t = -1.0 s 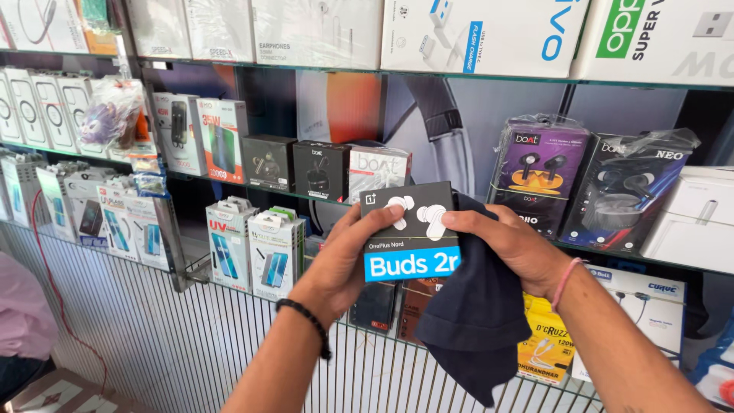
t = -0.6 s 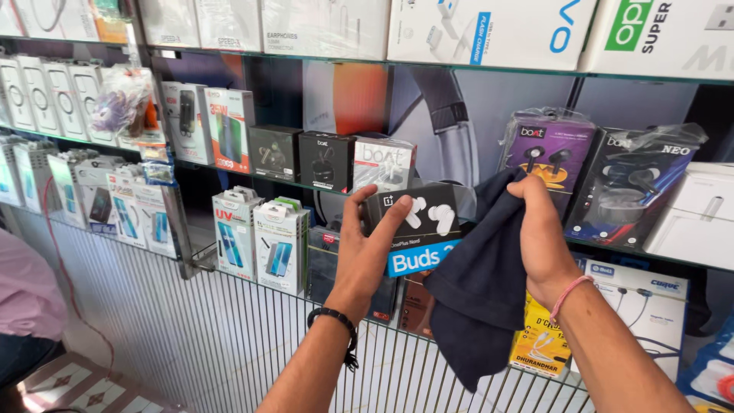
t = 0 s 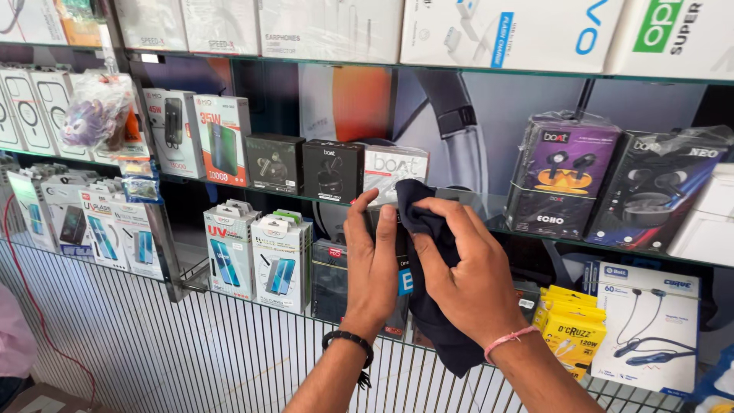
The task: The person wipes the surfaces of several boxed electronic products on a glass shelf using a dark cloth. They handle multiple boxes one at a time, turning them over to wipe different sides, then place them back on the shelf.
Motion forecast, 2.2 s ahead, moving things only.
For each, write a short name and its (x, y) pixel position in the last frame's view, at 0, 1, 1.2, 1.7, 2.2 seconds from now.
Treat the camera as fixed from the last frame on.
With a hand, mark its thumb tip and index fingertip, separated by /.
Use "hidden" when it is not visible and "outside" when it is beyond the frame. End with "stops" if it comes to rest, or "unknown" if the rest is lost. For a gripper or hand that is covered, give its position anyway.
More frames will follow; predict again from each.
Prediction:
black and blue OnePlus Buds 2r box: (403, 245) (402, 230) (394, 235) (398, 244) (399, 253)
dark navy cloth: (436, 281) (398, 283) (419, 331) (450, 344) (461, 343)
left hand: (386, 211)/(374, 192) (357, 207)/(365, 206) (350, 207)/(359, 208) (338, 212)/(368, 211) (383, 225)/(392, 218)
right hand: (419, 237)/(422, 204) (393, 277)/(389, 240) (426, 269)/(426, 239) (449, 256)/(432, 252) (436, 283)/(436, 262)

